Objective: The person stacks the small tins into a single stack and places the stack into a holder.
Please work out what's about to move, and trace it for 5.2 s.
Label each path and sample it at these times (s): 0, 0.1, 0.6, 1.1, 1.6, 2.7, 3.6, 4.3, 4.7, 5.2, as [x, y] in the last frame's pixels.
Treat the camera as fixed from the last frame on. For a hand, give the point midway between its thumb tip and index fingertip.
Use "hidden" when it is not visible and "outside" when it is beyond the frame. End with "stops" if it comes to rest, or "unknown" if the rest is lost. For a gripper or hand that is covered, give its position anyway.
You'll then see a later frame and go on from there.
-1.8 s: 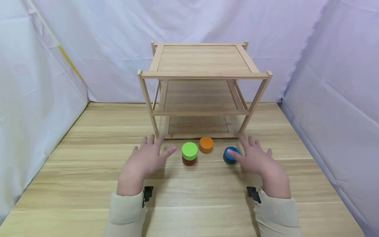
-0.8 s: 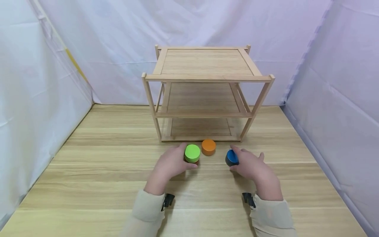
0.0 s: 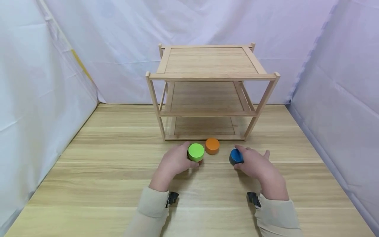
blue round tin: [236, 157] [236, 157] [233, 154] [234, 149] [229, 143] [207, 151] [206, 155] [207, 153] [210, 150] [202, 145]
green tin and red tin pair: [196, 154] [196, 154] [196, 154] [198, 156] [200, 158] [203, 165] stops
left hand: [196, 159] [196, 159] [196, 160] [199, 162] [201, 164] [208, 166] stops
right hand: [236, 157] [236, 157] [234, 154] [234, 150] [229, 144] [206, 150] [206, 156] [206, 155] [207, 153] [207, 151]

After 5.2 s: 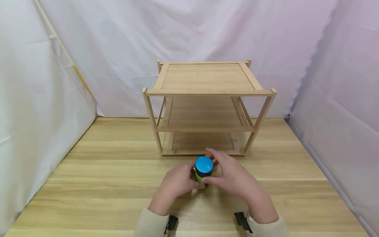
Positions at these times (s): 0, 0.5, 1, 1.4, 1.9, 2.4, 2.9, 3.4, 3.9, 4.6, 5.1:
orange round tin: [211, 159] [211, 159] [210, 161] [209, 161] [210, 163] [211, 163] [215, 160] [219, 152] [218, 149] [211, 147] [203, 150]
left hand: [204, 181] [200, 179] [198, 176] [198, 174] [198, 172] [198, 172] [198, 173] [198, 173] [198, 173] [201, 173] [202, 173]
right hand: [204, 166] [214, 158] [209, 160] [210, 165] [213, 166] [213, 165] [216, 161] [220, 151] [220, 148] [213, 146] [205, 150]

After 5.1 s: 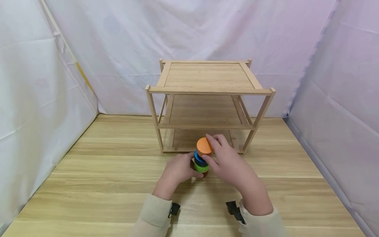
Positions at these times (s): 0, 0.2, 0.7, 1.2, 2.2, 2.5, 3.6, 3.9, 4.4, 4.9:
right hand: [206, 147] [204, 148] [203, 148] [204, 149] [205, 151] [210, 155] [203, 172] stops

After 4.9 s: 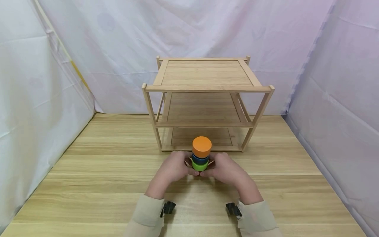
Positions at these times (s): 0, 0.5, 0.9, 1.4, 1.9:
blue round tin: [201, 159] [201, 155] [201, 150] [205, 144] [207, 137]
orange round tin: [202, 147] [202, 140] [201, 133] [208, 126] [210, 118]
green tin and red tin pair: [200, 168] [201, 165] [201, 162] [204, 158] [205, 152]
left hand: [200, 169] [200, 168] [201, 167] [203, 162] [203, 157]
right hand: [199, 171] [200, 169] [202, 169] [205, 165] [207, 160]

